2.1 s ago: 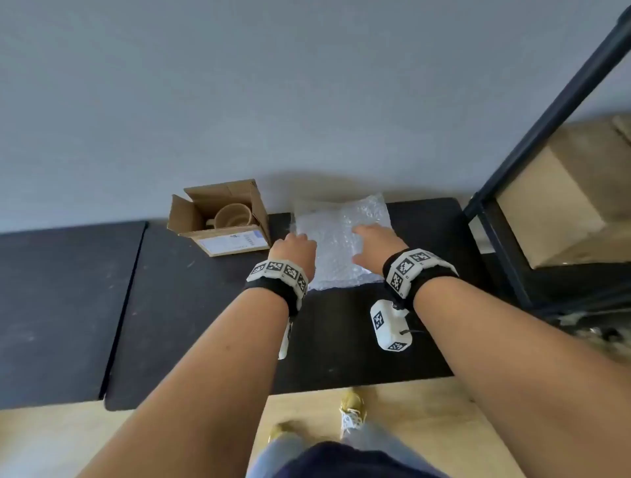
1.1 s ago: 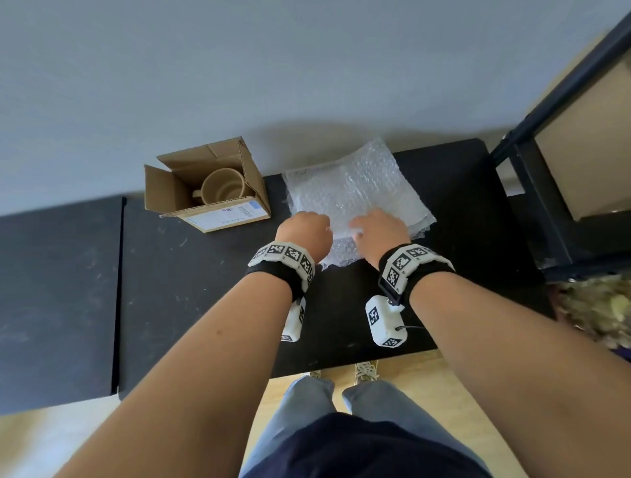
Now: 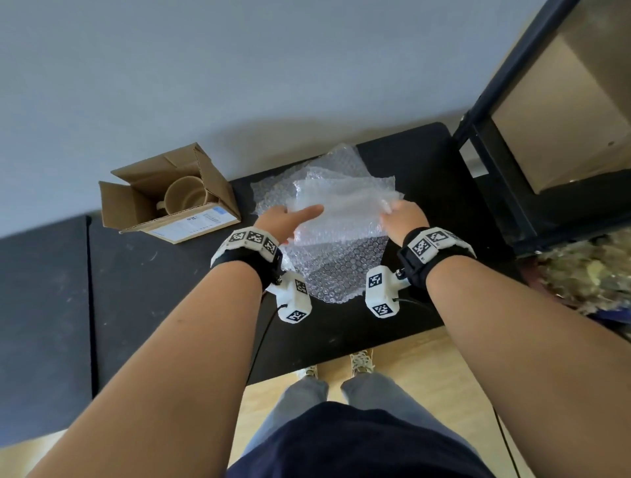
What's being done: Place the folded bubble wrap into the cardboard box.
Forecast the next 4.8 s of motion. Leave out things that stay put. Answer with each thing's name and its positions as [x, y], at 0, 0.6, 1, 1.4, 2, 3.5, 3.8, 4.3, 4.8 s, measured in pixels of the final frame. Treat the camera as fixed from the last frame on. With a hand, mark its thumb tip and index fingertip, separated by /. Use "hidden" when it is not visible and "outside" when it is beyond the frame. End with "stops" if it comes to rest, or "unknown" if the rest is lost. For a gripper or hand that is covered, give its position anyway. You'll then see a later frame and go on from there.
clear bubble wrap sheet: [343, 209] [344, 205] [345, 204] [341, 194] [277, 162] [158, 190] [170, 190] stops
left hand: [323, 205]/[299, 221] [307, 212]/[291, 207] [311, 215]/[283, 191] [299, 208]/[282, 191] [213, 173]/[208, 168] [120, 207]/[127, 194] [126, 210]/[125, 192] [132, 208]/[133, 177] [138, 209]/[150, 189]
right hand: [387, 215]/[387, 217] [396, 210]/[398, 199] [395, 202]/[391, 201] [400, 178]/[389, 172] [331, 143]/[339, 148] [184, 169]/[182, 178] [207, 172]/[205, 177] [207, 177]/[197, 163] [191, 188]/[199, 187]

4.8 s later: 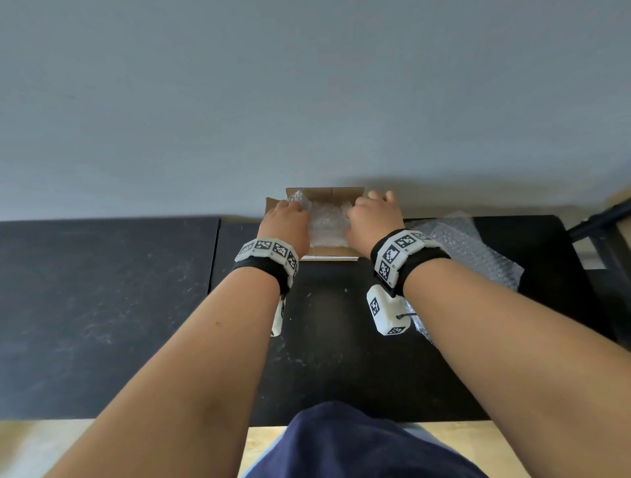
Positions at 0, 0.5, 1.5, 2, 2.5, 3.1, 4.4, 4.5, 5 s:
clear bubble wrap sheet: [327, 223] [328, 221] [330, 238] [331, 236] [330, 239] [331, 237] [333, 238] [334, 238] [315, 234]
left hand: [297, 228]/[306, 213] [299, 229]/[303, 215] [302, 244]/[307, 230] [301, 244]/[305, 229] [306, 238]/[312, 223] [306, 234]/[309, 226] [310, 245]/[314, 227] [310, 243]/[313, 228] [367, 228]/[384, 219]
right hand: [352, 223]/[352, 223] [354, 220]/[352, 222] [358, 238]/[348, 229] [363, 223]/[346, 229] [356, 234]/[348, 227] [355, 234]/[350, 236] [348, 242]/[341, 231] [355, 235]/[345, 224] [446, 257]/[441, 247]

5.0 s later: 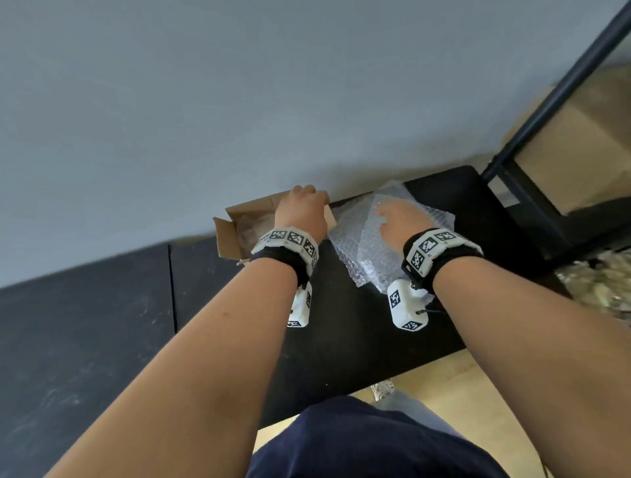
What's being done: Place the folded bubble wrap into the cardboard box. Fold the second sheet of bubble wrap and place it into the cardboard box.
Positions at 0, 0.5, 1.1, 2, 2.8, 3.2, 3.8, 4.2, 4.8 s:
clear bubble wrap sheet: [383, 246] [383, 246] [381, 247] [369, 256] [364, 255] [367, 254] [362, 227] [328, 198] [278, 212]
left hand: [308, 211]/[322, 200] [372, 256]/[381, 242] [376, 278]/[376, 272] [374, 254]/[352, 250] [361, 248]/[336, 240] [359, 250]/[344, 245] [361, 234]/[361, 229] [320, 216]/[304, 202] [233, 240]/[223, 207]
right hand: [384, 220]/[378, 213] [432, 251]/[423, 245] [429, 309]/[421, 274] [432, 225]/[429, 238] [416, 223]/[432, 213] [424, 223]/[419, 221] [435, 206]/[428, 204] [401, 171]/[392, 169] [325, 191]/[320, 190]

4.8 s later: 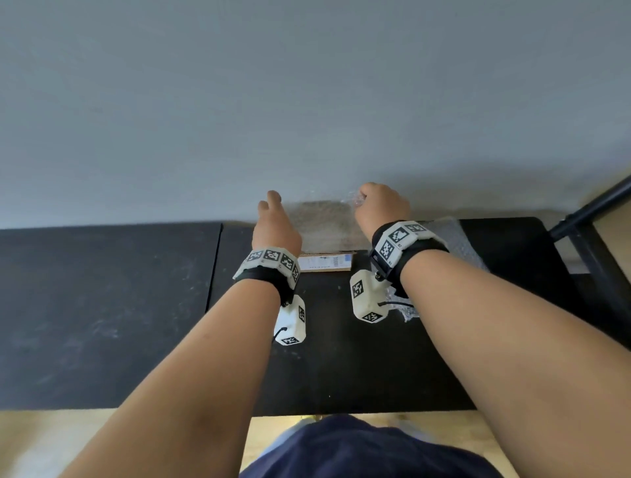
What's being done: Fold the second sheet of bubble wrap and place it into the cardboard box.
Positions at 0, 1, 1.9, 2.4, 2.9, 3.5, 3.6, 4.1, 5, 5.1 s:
clear bubble wrap sheet: [325, 219] [321, 228] [326, 232] stops
left hand: [279, 232]/[278, 201] [287, 227]/[291, 225] [294, 233]/[306, 218] [298, 236]/[306, 220] [297, 236]/[301, 221] [296, 237]/[298, 225] [297, 236]/[297, 222] [301, 245]/[297, 229] stops
right hand: [375, 208]/[370, 206] [350, 224]/[345, 229] [352, 238]/[339, 217] [344, 234]/[340, 226] [347, 236]/[338, 225] [348, 232]/[338, 219] [348, 228]/[334, 219] [342, 231]/[334, 231] [346, 238]/[336, 219] [352, 236]/[343, 214]

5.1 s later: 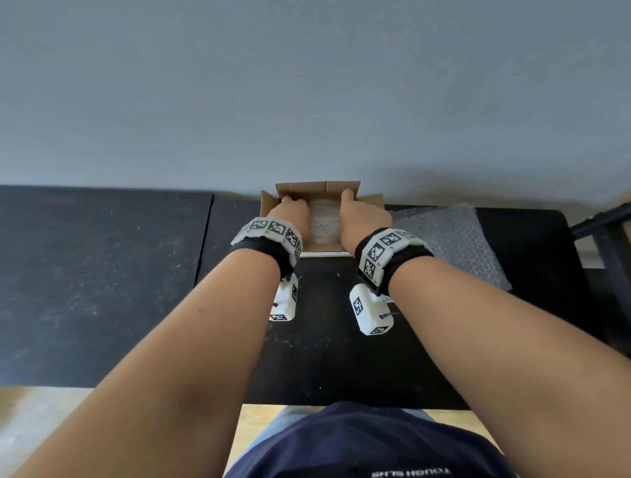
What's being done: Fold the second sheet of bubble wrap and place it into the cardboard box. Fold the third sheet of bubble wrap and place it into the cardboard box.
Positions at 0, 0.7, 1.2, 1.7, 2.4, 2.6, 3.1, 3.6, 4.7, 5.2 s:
clear bubble wrap sheet: [452, 242] [452, 242] [452, 242] [452, 242] [452, 242] [452, 242] [443, 256] [436, 261] [455, 278] [444, 272]
left hand: [300, 226]/[298, 211] [318, 233]/[305, 199] [318, 232]/[303, 206] [315, 229]/[302, 210] [409, 246]/[422, 237] [408, 269]/[417, 254] [407, 300]/[407, 270] [435, 320]/[416, 291] [412, 283]/[419, 289] [414, 269]/[401, 272]
right hand: [358, 224]/[350, 197] [353, 219]/[350, 216] [360, 224]/[352, 215] [408, 227]/[403, 217] [484, 256]/[474, 251] [485, 272]/[475, 266] [455, 299]/[443, 285] [460, 305]/[451, 310] [494, 277]/[495, 260] [494, 269]/[483, 248]

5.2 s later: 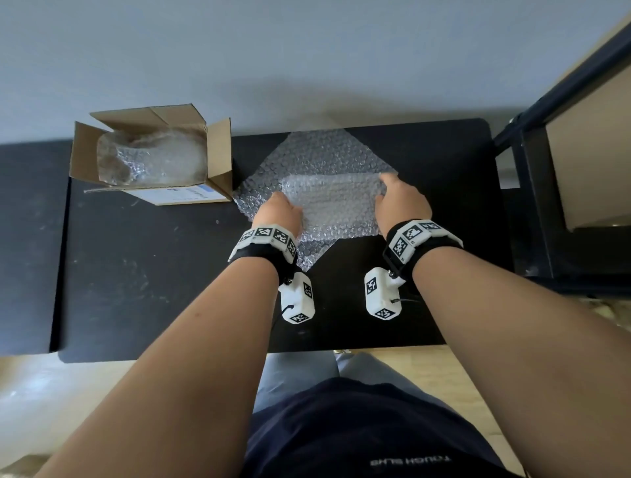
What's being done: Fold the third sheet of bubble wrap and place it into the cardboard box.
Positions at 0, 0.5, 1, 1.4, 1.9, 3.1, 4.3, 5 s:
clear bubble wrap sheet: [333, 206] [340, 205] [349, 198] [356, 177] [329, 166] [177, 178] [159, 135] [180, 156]
left hand: [299, 207]/[290, 211] [297, 207]/[315, 182] [324, 187]/[320, 153] [330, 174]/[330, 175] [312, 163]/[315, 169] [141, 150]/[150, 146] [150, 146]/[153, 145] [166, 154]/[172, 139]
right hand: [391, 197]/[383, 173] [384, 193]/[394, 180] [390, 183]/[383, 172] [390, 161]/[387, 148] [353, 165]/[368, 147] [224, 158]/[213, 146] [201, 150]/[194, 138] [232, 137]/[188, 143]

